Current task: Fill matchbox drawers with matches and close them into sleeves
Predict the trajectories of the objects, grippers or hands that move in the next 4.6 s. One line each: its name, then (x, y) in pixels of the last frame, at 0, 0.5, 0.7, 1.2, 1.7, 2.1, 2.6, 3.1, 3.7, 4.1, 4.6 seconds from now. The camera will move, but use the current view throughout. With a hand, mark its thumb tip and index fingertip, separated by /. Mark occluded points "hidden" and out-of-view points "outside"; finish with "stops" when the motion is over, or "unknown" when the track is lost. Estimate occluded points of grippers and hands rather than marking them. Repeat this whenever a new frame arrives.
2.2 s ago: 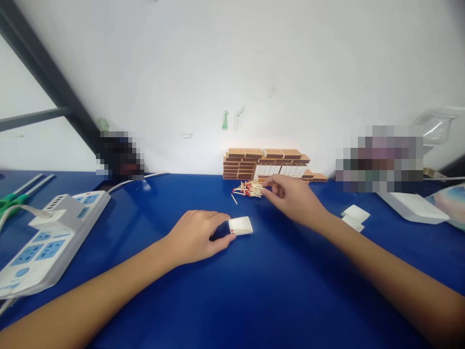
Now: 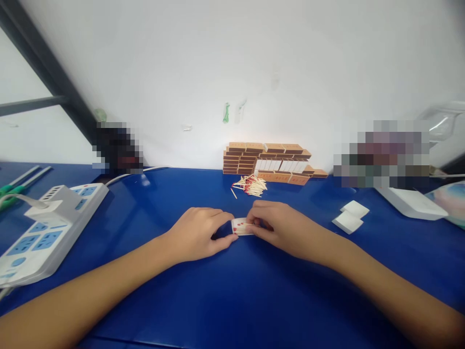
red-tipped match: (234, 193) (234, 193) (234, 193) (233, 194) (236, 217) hidden hidden hidden hidden hidden hidden
small bunch of matches: hidden hidden hidden hidden hidden hidden (254, 197) (246, 207) (239, 223) stops
right hand: (250, 226)/(255, 232) (248, 227)/(249, 231) (248, 225)/(252, 231) (235, 195)/(243, 201) (242, 212)/(245, 218) (253, 197)/(257, 196) (261, 196)/(266, 202) (253, 207)/(257, 212) (248, 221)/(251, 227) (243, 225)/(248, 228) (242, 219)/(250, 223)

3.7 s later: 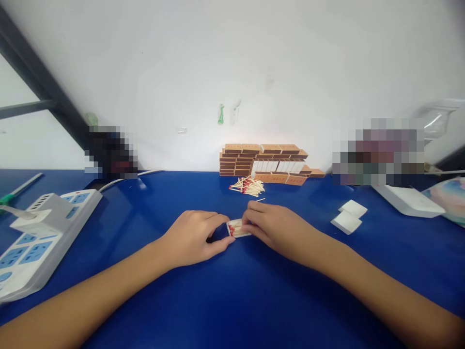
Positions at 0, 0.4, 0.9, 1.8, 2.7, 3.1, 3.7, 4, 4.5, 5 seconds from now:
white matchbox drawer: (238, 228) (238, 229) (240, 230) (240, 230) (241, 230) (241, 230) (232, 212) (235, 219) (236, 225) (236, 226)
small bunch of matches: hidden hidden hidden hidden (249, 198) (246, 198) (238, 206) (236, 217) (235, 223) (235, 225)
left hand: (231, 238)/(230, 226) (231, 239)/(230, 227) (232, 239)/(231, 227) (231, 239)/(232, 226) (232, 239)/(232, 226) (232, 239)/(232, 226) (225, 222)/(224, 210) (226, 228)/(227, 216) (229, 232)/(229, 222) (230, 235)/(228, 225)
right hand: (246, 225)/(249, 230) (241, 228)/(246, 232) (240, 222)/(248, 227) (258, 195)/(256, 186) (255, 196)/(259, 199) (254, 199)/(258, 202) (248, 204)/(253, 211) (246, 217)/(249, 223) (244, 222)/(245, 227) (240, 221)/(243, 226)

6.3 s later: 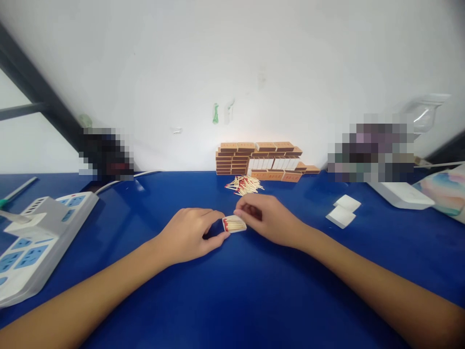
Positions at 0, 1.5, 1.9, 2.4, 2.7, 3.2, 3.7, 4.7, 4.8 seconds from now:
small bunch of matches: hidden (247, 201) (235, 223) (235, 224) (235, 224) (233, 223) (235, 219) hidden hidden
right hand: (238, 211)/(241, 216) (250, 203)/(258, 209) (241, 221)/(247, 228) (240, 222)/(247, 230) (239, 222)/(245, 228) (233, 227)/(239, 230) (236, 223)/(235, 229) (255, 204)/(260, 208) (250, 205)/(256, 209)

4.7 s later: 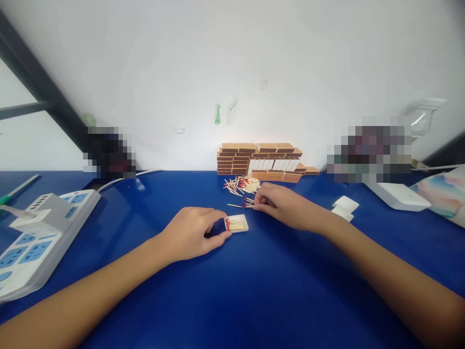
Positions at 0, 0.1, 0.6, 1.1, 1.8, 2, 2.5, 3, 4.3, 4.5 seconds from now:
white matchbox drawer: (236, 223) (236, 222) (236, 224) (236, 227) (240, 226) (237, 224) (237, 216) (236, 211) (232, 207) (232, 207)
orange matchbox sleeve: (301, 167) (301, 167) (301, 167) (301, 167) (301, 167) (303, 167) (306, 163) (317, 159) (248, 193) (248, 195)
small bunch of matches: (250, 201) (249, 200) (236, 221) (235, 225) hidden hidden hidden hidden hidden hidden
left hand: (228, 232)/(229, 221) (229, 232)/(229, 221) (229, 233)/(229, 222) (229, 235)/(229, 224) (231, 236)/(231, 223) (230, 233)/(230, 221) (228, 226)/(228, 212) (227, 223)/(226, 209) (229, 223)/(226, 202) (229, 221)/(226, 203)
right hand: (255, 203)/(260, 207) (251, 203)/(256, 208) (242, 219)/(245, 220) (239, 226)/(238, 229) (314, 156)/(317, 164) (305, 165)/(311, 173) (305, 162)/(310, 168) (320, 157)/(325, 165) (249, 192)/(239, 183) (250, 188)/(239, 198)

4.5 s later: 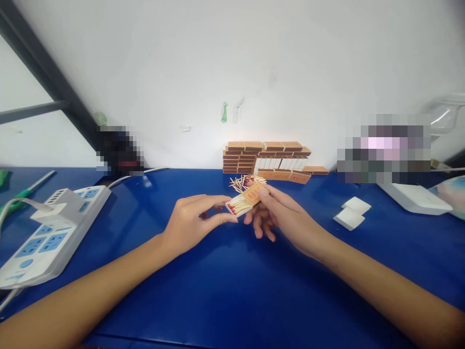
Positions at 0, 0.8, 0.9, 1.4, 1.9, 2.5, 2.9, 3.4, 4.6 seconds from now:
orange matchbox sleeve: (254, 194) (240, 208) (240, 217) (226, 175) (235, 140) stops
left hand: (235, 220)/(232, 202) (239, 226)/(234, 200) (241, 232)/(236, 204) (220, 185)/(218, 171) (233, 141)/(233, 129) (225, 205)/(227, 201) (230, 213)/(232, 209) (229, 213)/(230, 210) (230, 211)/(224, 184)
right hand: (256, 188)/(245, 198) (250, 202)/(236, 191) (246, 209)/(234, 195) (267, 191)/(269, 191) (273, 192)/(277, 193) (323, 172)/(319, 162) (319, 171)/(316, 164) (313, 157)/(309, 158) (237, 183)/(238, 168)

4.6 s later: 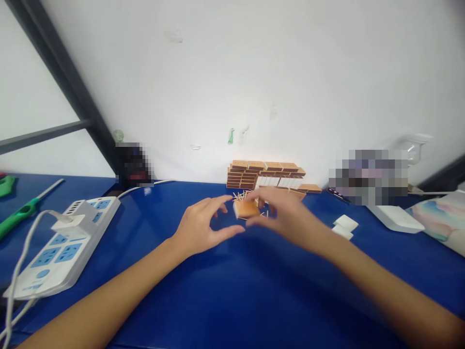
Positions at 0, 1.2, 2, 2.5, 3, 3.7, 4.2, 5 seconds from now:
white matchbox drawer: (237, 209) (243, 225) (245, 237) (245, 237) (242, 239) (248, 239) stops
orange matchbox sleeve: (248, 208) (264, 221) (297, 225) stops
small bunch of matches: (263, 216) (263, 216) (263, 216) (260, 218) (244, 236) (248, 237) hidden hidden
left hand: (241, 225)/(235, 200) (249, 236)/(244, 216) (247, 249)/(242, 229) (246, 248)/(241, 232) (244, 247)/(236, 238) (244, 249)/(239, 239) stops
right hand: (247, 201)/(247, 187) (264, 216)/(263, 228) (274, 215)/(276, 209) (261, 216)/(267, 220) (244, 237)/(247, 238) (253, 229)/(254, 233) (275, 215)/(277, 218) (248, 221)/(251, 223)

